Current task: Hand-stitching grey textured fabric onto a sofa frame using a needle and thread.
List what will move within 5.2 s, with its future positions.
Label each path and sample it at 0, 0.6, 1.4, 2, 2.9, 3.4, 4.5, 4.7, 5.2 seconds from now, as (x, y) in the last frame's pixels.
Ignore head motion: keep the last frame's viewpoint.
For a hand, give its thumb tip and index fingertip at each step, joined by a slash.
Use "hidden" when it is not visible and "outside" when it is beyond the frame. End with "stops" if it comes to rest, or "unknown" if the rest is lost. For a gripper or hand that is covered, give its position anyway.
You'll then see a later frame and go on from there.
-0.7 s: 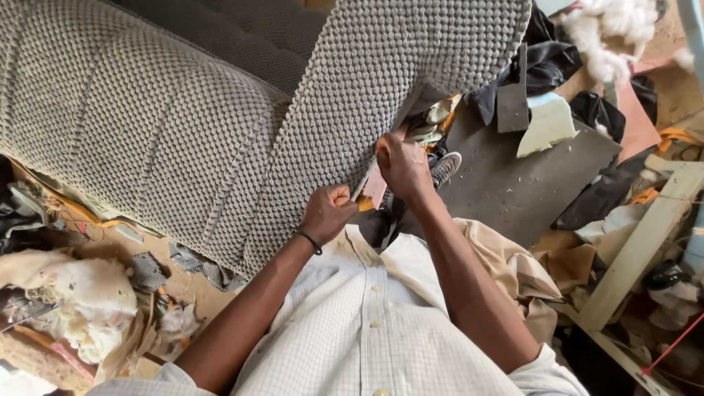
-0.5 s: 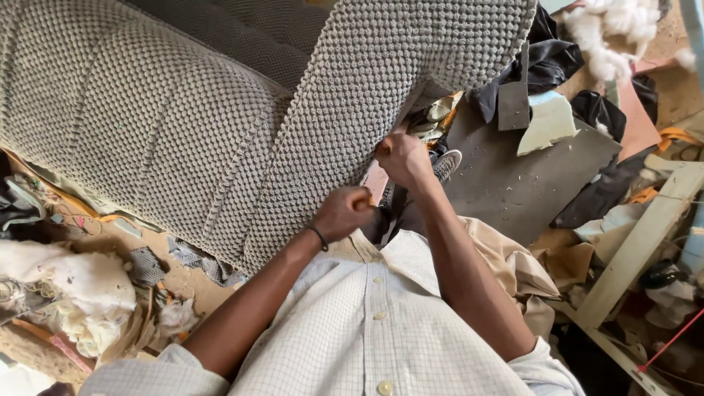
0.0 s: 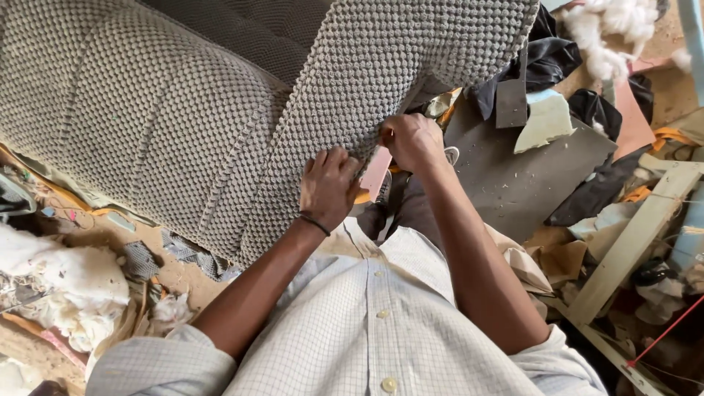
curved needle with yellow thread: (380, 139) (373, 153) (475, 109) (394, 159) (366, 163) (357, 167) (370, 162) stops
left hand: (356, 184)/(351, 170) (360, 180)/(353, 174) (416, 200)/(406, 190) (336, 204)/(318, 208) (368, 189)/(364, 190) (349, 175)/(340, 168) (350, 175)/(344, 175) (351, 188)/(346, 185) (348, 188)/(344, 191)
right hand: (388, 144)/(386, 141) (381, 151)/(382, 146) (504, 119)/(489, 120) (392, 164)/(389, 157) (369, 162)/(370, 159) (365, 169)/(369, 160) (374, 160)/(372, 157) (367, 162)/(367, 161) (369, 166)/(371, 156)

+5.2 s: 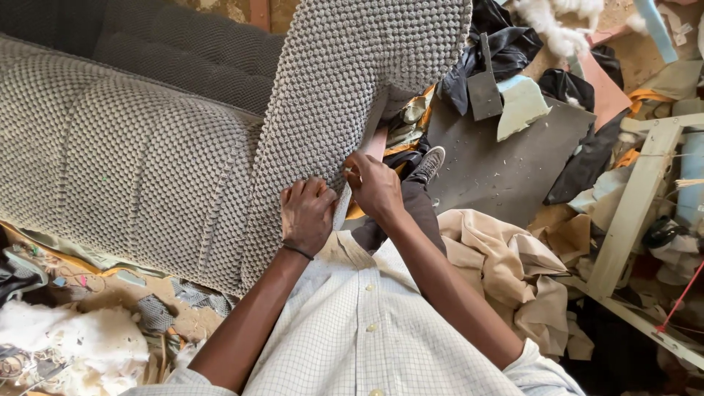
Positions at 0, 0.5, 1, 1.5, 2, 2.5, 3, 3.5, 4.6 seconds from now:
curved needle with yellow thread: (347, 171) (332, 201) (347, 180) (598, 122) (364, 151) (301, 163) (303, 169) (304, 172) (327, 172)
left hand: (333, 200)/(329, 204) (326, 202)/(325, 204) (343, 191)/(344, 176) (343, 204)/(328, 221) (342, 228)/(327, 240) (324, 208)/(317, 202) (313, 192)/(310, 188) (318, 189)/(315, 186) (330, 167)/(328, 168)
right hand: (347, 175)/(347, 166) (336, 206)/(329, 199) (363, 175)/(351, 177) (609, 135)/(598, 134) (372, 159)/(370, 151) (307, 155)/(304, 160) (305, 162)/(299, 146) (317, 163)/(313, 137) (380, 178)/(376, 172)

